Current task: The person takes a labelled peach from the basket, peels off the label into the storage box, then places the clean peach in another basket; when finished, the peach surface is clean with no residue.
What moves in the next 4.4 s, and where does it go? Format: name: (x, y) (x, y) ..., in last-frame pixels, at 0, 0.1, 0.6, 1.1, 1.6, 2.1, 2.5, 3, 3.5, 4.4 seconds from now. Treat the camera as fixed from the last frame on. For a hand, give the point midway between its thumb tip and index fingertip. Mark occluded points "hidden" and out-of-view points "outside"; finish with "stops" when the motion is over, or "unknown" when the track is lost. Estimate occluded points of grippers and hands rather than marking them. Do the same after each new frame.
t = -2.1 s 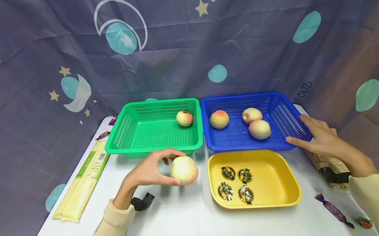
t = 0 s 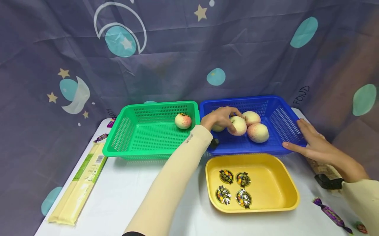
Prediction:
left hand: (245, 125) (245, 126) (243, 127) (244, 122) (226, 115) (169, 123) (139, 132) (123, 139) stops
right hand: (299, 131) (299, 130) (299, 131) (298, 131) (299, 131) (299, 131) (299, 130) (299, 127) (277, 117) (185, 111)

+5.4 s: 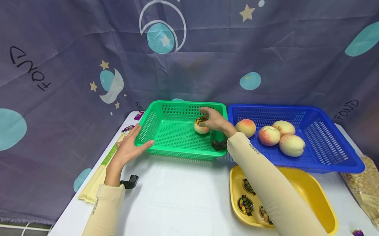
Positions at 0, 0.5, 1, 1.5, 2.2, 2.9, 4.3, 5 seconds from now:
red and yellow peach: (202, 126) (203, 128) (202, 132) (195, 136) (195, 135) (203, 129) (209, 183) (212, 185)
round black and gold fruit label: (201, 121) (201, 123) (200, 128) (191, 134) (191, 131) (201, 123) (206, 179) (211, 181)
right hand: (204, 117) (202, 123) (203, 129) (197, 135) (197, 134) (206, 128) (211, 184) (215, 186)

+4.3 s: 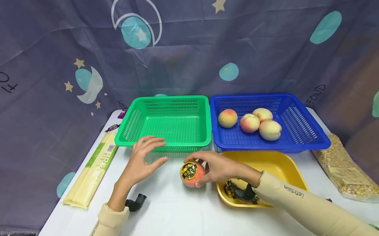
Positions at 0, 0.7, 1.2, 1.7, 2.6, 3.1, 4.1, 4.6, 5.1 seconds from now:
red and yellow peach: (193, 174) (197, 175) (199, 174) (197, 177) (196, 175) (196, 175) (197, 175) (196, 179) (205, 159)
round black and gold fruit label: (189, 170) (195, 172) (199, 171) (199, 174) (222, 168) (257, 174) (271, 185) stops
left hand: (171, 152) (189, 172) (203, 175) (202, 179) (201, 177) (201, 177) (201, 177) (202, 181) (212, 160)
right hand: (195, 175) (200, 176) (200, 173) (203, 169) (225, 161) (262, 170) (276, 182) (290, 156) (311, 130)

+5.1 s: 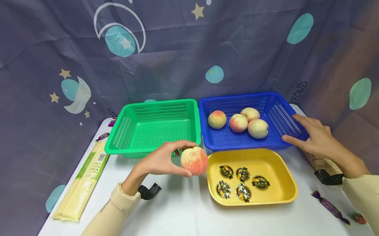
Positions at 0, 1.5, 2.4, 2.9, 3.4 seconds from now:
red and yellow peach: (194, 161) (234, 124) (240, 122) (238, 131) (237, 134)
left hand: (201, 162) (241, 124) (248, 121) (245, 131) (244, 131)

